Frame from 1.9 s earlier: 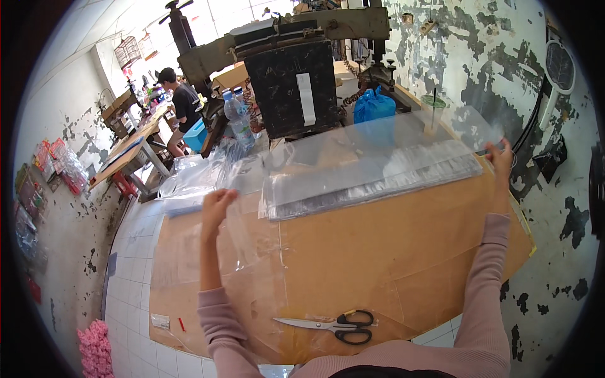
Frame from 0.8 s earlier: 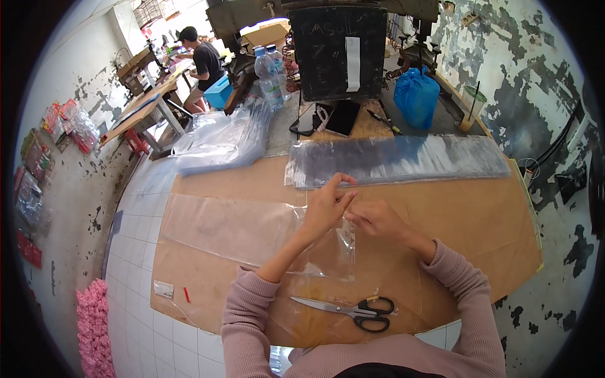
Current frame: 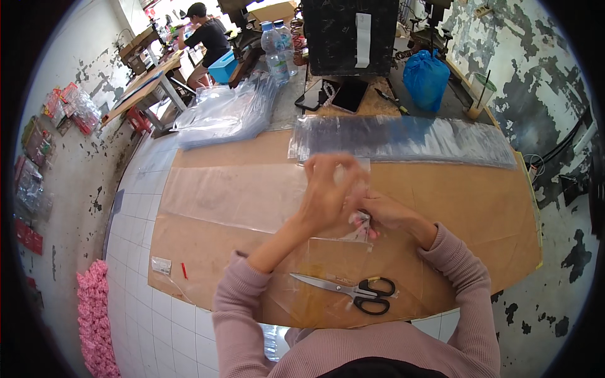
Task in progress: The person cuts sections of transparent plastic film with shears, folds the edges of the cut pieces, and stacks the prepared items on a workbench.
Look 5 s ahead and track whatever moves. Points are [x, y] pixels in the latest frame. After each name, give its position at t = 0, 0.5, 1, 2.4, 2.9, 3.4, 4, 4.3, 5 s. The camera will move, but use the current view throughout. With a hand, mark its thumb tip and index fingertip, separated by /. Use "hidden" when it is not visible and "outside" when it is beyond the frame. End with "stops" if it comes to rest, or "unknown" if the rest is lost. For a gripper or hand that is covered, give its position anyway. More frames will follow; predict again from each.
transparent plastic film sheet: [269, 198] [270, 202] [268, 203] [276, 212] [262, 222] [258, 226] [260, 225] [263, 228] [262, 230]
left hand: [356, 185]/[359, 177] [346, 230]/[351, 226] [343, 220]/[347, 212] [343, 258]/[344, 241] [306, 256]/[299, 243] [327, 263]/[326, 256] [320, 266]/[311, 249] [322, 273]/[317, 255] [310, 273]/[312, 259]
right hand: [346, 197]/[352, 220] [348, 197]/[353, 214] [345, 201]/[352, 220] [374, 197]/[370, 220] [352, 171]/[350, 168] [314, 200]/[329, 206] [319, 199]/[334, 208] [319, 201]/[328, 210] [319, 199]/[329, 210]

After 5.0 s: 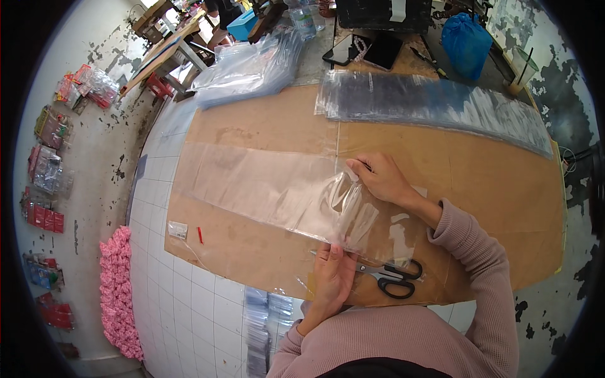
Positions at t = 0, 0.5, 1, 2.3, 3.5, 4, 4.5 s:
black-handled shears: [380, 272] [380, 272] [380, 272] [380, 272] [372, 273] [397, 269] [399, 224]
transparent plastic film sheet: [285, 191] [295, 182] [308, 185] [353, 150] [421, 175] [432, 175] [464, 198]
transparent plastic film sheet: hidden hidden hidden [243, 167] [225, 171] [231, 172] [258, 181]
left hand: [335, 242]/[338, 225] [323, 265]/[332, 253] [309, 232]/[303, 221] [287, 269]/[298, 275] [299, 173]/[295, 125] [306, 151]/[291, 143] [360, 165]/[355, 157]
right hand: [350, 160]/[360, 172] [357, 148]/[366, 164] [367, 142]/[378, 162] [413, 100]/[419, 123] [402, 279]/[396, 264] [425, 284]/[416, 257] [419, 232]/[400, 241]

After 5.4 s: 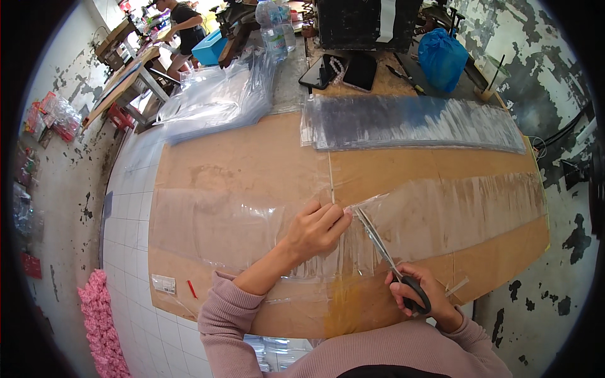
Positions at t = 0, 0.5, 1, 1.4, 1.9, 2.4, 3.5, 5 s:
black-handled shears: [390, 262] [391, 260] [391, 259] [392, 259] [398, 266] [385, 263] [446, 274] [447, 161]
transparent plastic film sheet: [444, 215] [443, 218] [442, 218] [442, 219] [442, 219] [442, 218] [448, 216] [445, 230]
transparent plastic film sheet: [241, 230] [241, 229] [240, 230] [240, 229] [241, 229] [242, 228] [242, 231] [232, 238]
left hand: [341, 216]/[343, 214] [343, 219]/[347, 217] [341, 218]/[349, 215] [341, 220]/[350, 213] [344, 216]/[343, 219] [342, 216]/[349, 212] [348, 202]/[344, 200] [356, 221]/[351, 216]
right hand: [390, 282]/[389, 282] [390, 281]/[392, 280] [392, 282]/[392, 280] [392, 283]/[393, 280] [398, 289]/[398, 287] [382, 286]/[384, 285] [439, 288]/[440, 272] [383, 202]/[381, 192]

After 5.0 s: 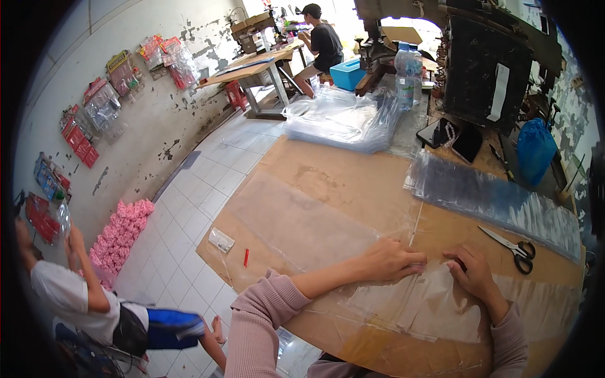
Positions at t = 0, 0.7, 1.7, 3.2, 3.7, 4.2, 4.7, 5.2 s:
transparent plastic film sheet: [317, 232] [309, 236] [310, 235] [309, 231] [309, 231] [310, 231] [325, 241] [327, 244]
right hand: [448, 263]/[450, 254] [450, 261]/[460, 257] [451, 261]/[458, 259] [451, 263]/[458, 260] [451, 262]/[457, 260] [451, 262]/[458, 261] [446, 262]/[453, 260] [431, 268]/[436, 265]

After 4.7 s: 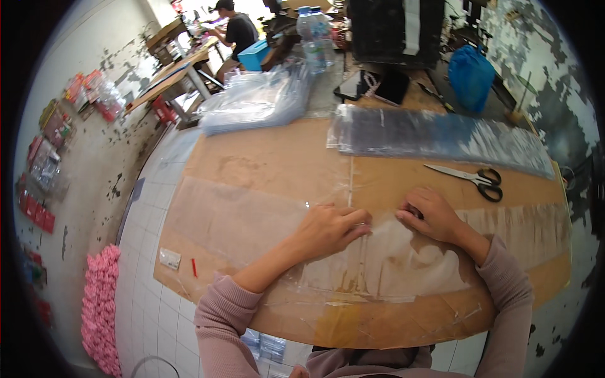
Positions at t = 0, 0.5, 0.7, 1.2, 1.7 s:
transparent plastic film sheet: [458, 250] [464, 248] [468, 247] [498, 213] [482, 205]
transparent plastic film sheet: [260, 229] [260, 231] [270, 236] [255, 282] [243, 280]
left hand: [367, 230]/[364, 221] [369, 236]/[363, 233] [371, 239]/[362, 242] [349, 318]/[334, 322] [295, 260]/[291, 250]
right hand: [401, 214]/[409, 210] [383, 226]/[388, 220] [395, 203]/[399, 212] [489, 101]/[484, 118] [488, 81]/[483, 94]

